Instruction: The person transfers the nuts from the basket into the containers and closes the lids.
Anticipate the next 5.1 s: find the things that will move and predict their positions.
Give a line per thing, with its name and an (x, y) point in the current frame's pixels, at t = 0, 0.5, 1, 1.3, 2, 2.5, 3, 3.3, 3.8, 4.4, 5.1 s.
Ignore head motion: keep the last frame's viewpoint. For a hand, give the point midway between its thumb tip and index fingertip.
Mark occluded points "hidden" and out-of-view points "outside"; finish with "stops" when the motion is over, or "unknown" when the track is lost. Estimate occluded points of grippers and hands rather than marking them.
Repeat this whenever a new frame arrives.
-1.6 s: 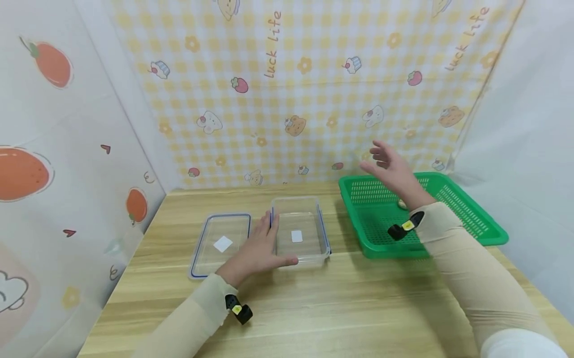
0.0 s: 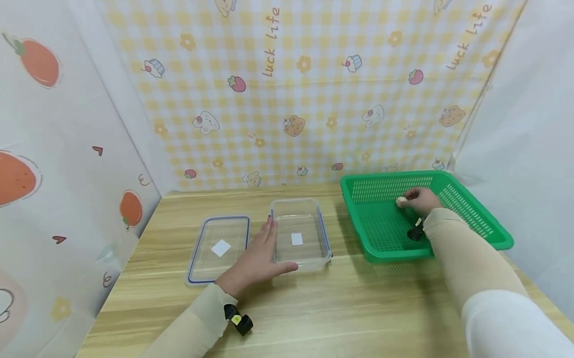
pale walnut: (401, 202) (402, 202) (398, 194) (393, 191) (370, 182) (346, 180) (318, 183) (304, 190) (288, 203) (282, 212) (285, 218)
right hand: (400, 199) (399, 201) (394, 194) (389, 190) (366, 181) (342, 178) (313, 183) (298, 190) (283, 203) (276, 212) (284, 194)

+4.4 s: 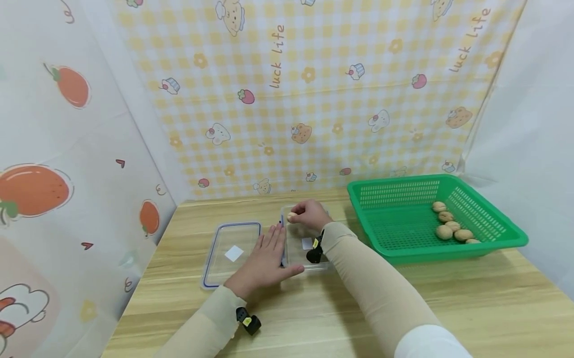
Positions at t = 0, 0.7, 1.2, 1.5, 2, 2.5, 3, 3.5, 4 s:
tan walnut: (439, 207) (439, 207) (439, 207) (439, 207) (439, 207) (439, 207) (439, 207) (433, 206) (430, 199)
right hand: (286, 217) (294, 199) (346, 172) (382, 166) (420, 173) (430, 184) (435, 195) (431, 206) (427, 199)

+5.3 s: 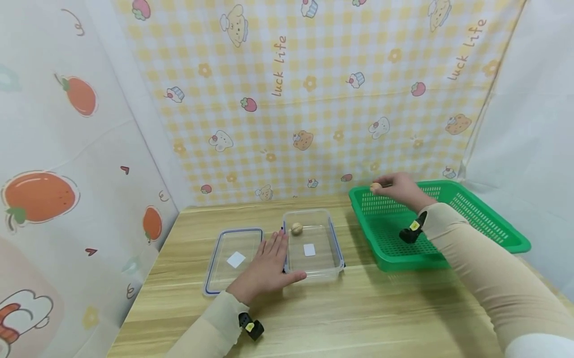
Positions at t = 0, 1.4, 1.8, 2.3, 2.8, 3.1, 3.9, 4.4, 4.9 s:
tan walnut: (376, 187) (310, 206) (300, 215) (297, 226) (294, 237) stops
right hand: (370, 186) (303, 206) (293, 214) (290, 224) (290, 225) (291, 220) (362, 180) (412, 173) (438, 187)

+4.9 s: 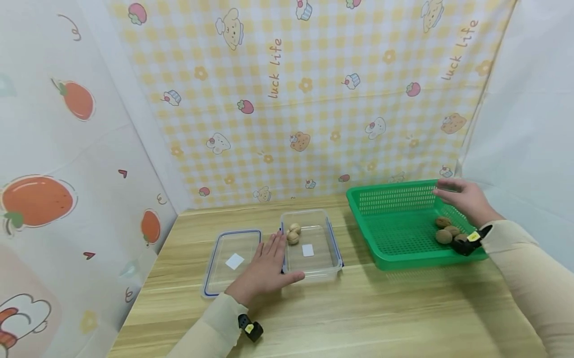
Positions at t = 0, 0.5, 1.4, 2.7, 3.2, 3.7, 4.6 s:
darker brown walnut: (443, 223) (443, 223) (443, 223) (431, 233) (426, 227) (409, 219) (368, 213)
right hand: (435, 185) (447, 202) (440, 218) (427, 235) (423, 229) (407, 220) (367, 213)

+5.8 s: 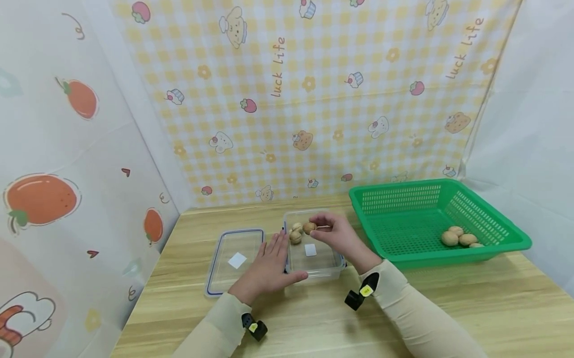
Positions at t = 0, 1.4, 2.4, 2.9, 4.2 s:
darker brown walnut: (309, 228) (297, 238) (296, 255) stops
right hand: (307, 227) (294, 241) (298, 230) (340, 205) (450, 186)

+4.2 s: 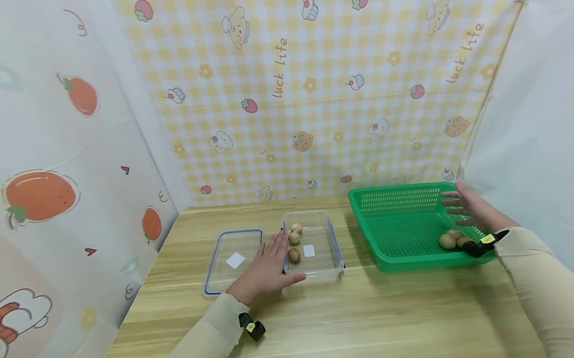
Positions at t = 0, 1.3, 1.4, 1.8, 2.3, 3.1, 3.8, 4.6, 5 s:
tan walnut: (454, 235) (438, 230) (437, 229) (431, 224) (414, 212) (387, 211) (365, 215) (336, 228) (323, 238)
right hand: (448, 189) (434, 228) unknown

